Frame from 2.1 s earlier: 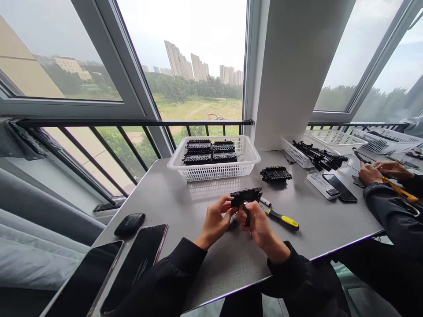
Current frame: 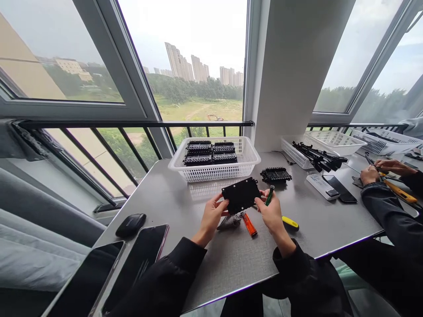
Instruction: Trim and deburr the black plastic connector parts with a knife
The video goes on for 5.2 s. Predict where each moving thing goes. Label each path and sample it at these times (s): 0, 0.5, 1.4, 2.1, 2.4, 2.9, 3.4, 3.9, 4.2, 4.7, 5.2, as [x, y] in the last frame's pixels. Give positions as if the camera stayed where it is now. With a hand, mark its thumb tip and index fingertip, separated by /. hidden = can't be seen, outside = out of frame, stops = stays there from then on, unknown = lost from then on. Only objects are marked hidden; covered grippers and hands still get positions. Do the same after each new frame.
black plastic connector plate: [241, 195] [241, 192] [251, 199] [245, 196] [247, 197] [252, 199] [248, 198] [251, 199] [248, 199] [245, 198] [253, 202]
green lighter: [270, 196] [254, 210] [249, 219] [266, 204] [261, 210] [243, 222] [251, 216] [250, 219] [254, 216] [264, 208] [244, 222]
left hand: [232, 199]/[231, 193] [234, 200]/[231, 193] [238, 207]/[239, 199] [234, 203]/[234, 197] [236, 204]/[235, 197] [238, 208]/[240, 201] [236, 205]/[237, 197] [238, 206]/[238, 199] [236, 204]/[236, 198] [233, 203]/[231, 198] [239, 208]/[240, 203]
right hand: [255, 198]/[264, 197] [252, 197]/[251, 208] [248, 208]/[249, 217] [269, 196]/[269, 205] [262, 199]/[262, 208] [243, 211]/[242, 223] [251, 205]/[251, 215] [250, 207]/[250, 216] [254, 204]/[254, 212] [266, 198]/[266, 206] [242, 208]/[242, 219]

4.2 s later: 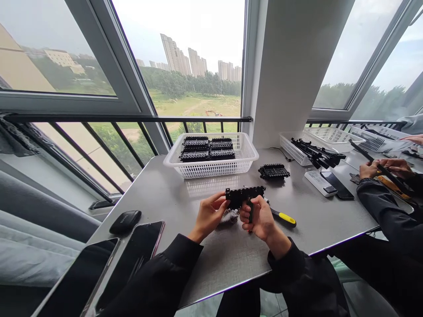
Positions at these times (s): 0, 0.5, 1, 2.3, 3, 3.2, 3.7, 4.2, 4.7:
black plastic connector plate: [245, 195] [242, 195] [250, 198] [238, 193] [244, 197] [244, 197] [245, 196] [231, 188] [237, 192]
green lighter: [251, 212] [261, 204] [241, 219] [247, 209] [245, 215] [247, 214] [245, 214] [262, 200] [264, 194]
left hand: [232, 201]/[232, 195] [230, 199]/[228, 194] [235, 205]/[237, 199] [232, 200]/[230, 194] [233, 206]/[235, 199] [233, 205]/[235, 199] [233, 206]/[236, 200] [225, 193]/[222, 187] [219, 188]/[225, 186]
right hand: [251, 200]/[251, 209] [263, 195]/[263, 203] [239, 205]/[239, 216] [246, 199]/[245, 211] [244, 205]/[245, 214] [248, 202]/[246, 212] [245, 202]/[244, 213] [255, 189]/[257, 199] [253, 196]/[262, 197]

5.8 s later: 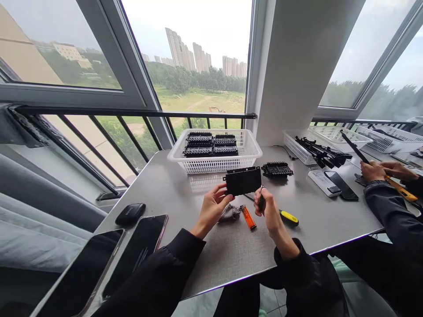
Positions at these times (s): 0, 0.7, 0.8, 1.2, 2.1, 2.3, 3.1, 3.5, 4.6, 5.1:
black plastic connector plate: [243, 180] [255, 189] [255, 189] [254, 189] [248, 185] [244, 182] [233, 183] [224, 177] [243, 199] [236, 192]
green lighter: [261, 202] [248, 212] [248, 212] [249, 210] [261, 203] [267, 197] [256, 202] [250, 204] [253, 213] [253, 213]
left hand: [235, 195]/[230, 186] [241, 201]/[239, 193] [240, 202]/[239, 193] [240, 201]/[237, 192] [236, 196]/[232, 190] [235, 195]/[229, 186] [224, 186]/[222, 187] [219, 185]/[213, 185] [234, 205]/[231, 206] [230, 193]/[222, 184]
right hand: [262, 190]/[259, 201] [249, 203]/[250, 213] [249, 203]/[250, 213] [250, 197]/[249, 211] [263, 193]/[263, 204] [261, 190]/[264, 203] unknown

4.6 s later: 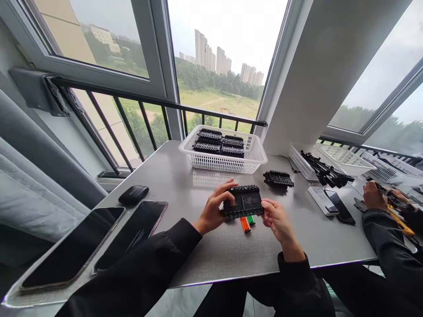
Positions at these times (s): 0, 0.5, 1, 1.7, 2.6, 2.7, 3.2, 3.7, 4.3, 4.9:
black plastic connector plate: [243, 201] [237, 193] [231, 190] [237, 194] stops
flat file with yellow and black handle: [272, 217] [272, 218] [267, 211] [258, 198] [264, 197] [253, 201] [260, 197] [266, 197] [256, 199] [259, 200]
left hand: [233, 204]/[231, 205] [232, 193]/[224, 183] [226, 189]/[218, 182] [233, 192]/[223, 187] [233, 193]/[223, 187] [233, 194]/[223, 187] [231, 192]/[222, 186] [231, 193]/[222, 186] stops
right hand: [262, 201]/[259, 204] [260, 203]/[259, 204] [265, 215]/[266, 216] [263, 201]/[265, 211] [263, 198]/[267, 207] [260, 199]/[265, 208] [262, 198]/[265, 207] [267, 197]/[269, 205] [261, 199]/[264, 208] [260, 199]/[262, 209]

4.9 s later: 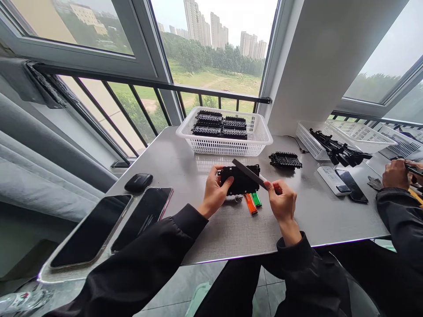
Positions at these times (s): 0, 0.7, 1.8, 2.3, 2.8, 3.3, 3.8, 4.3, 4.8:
flat file with yellow and black handle: [264, 183] [269, 182] [265, 169] [262, 177] [275, 178] [253, 193] [252, 189] [243, 197] [257, 189]
left hand: [236, 177]/[227, 172] [236, 177]/[227, 171] [238, 180]/[231, 171] [227, 169]/[226, 174] [243, 184]/[237, 175] [238, 179]/[227, 173] [238, 180]/[227, 176] [240, 182]/[229, 178] [238, 180]/[225, 177]
right hand: [265, 182]/[267, 191] [269, 180]/[271, 189] [252, 176]/[257, 171] [254, 178]/[254, 179] [260, 179]/[261, 173] [250, 186]/[249, 195] [251, 184]/[251, 198] [241, 192]/[241, 208] [256, 186]/[255, 200]

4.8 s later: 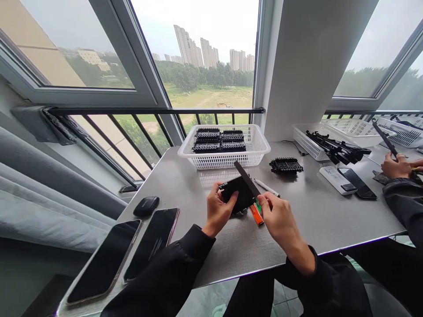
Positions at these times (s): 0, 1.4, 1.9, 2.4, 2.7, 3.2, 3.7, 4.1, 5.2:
black plastic connector plate: [238, 194] [244, 193] [243, 191] [244, 193] [245, 195] stops
flat file with yellow and black handle: [260, 199] [272, 197] [277, 190] [268, 192] [261, 198] [263, 197] [265, 197] [262, 197] [277, 192]
right hand: [259, 196]/[260, 210] [257, 196]/[263, 191] [277, 186]/[279, 198] [266, 188]/[276, 199] [262, 191]/[271, 203] [266, 189]/[275, 202] [266, 188]/[276, 201] [263, 190]/[274, 203] [267, 187]/[273, 187]

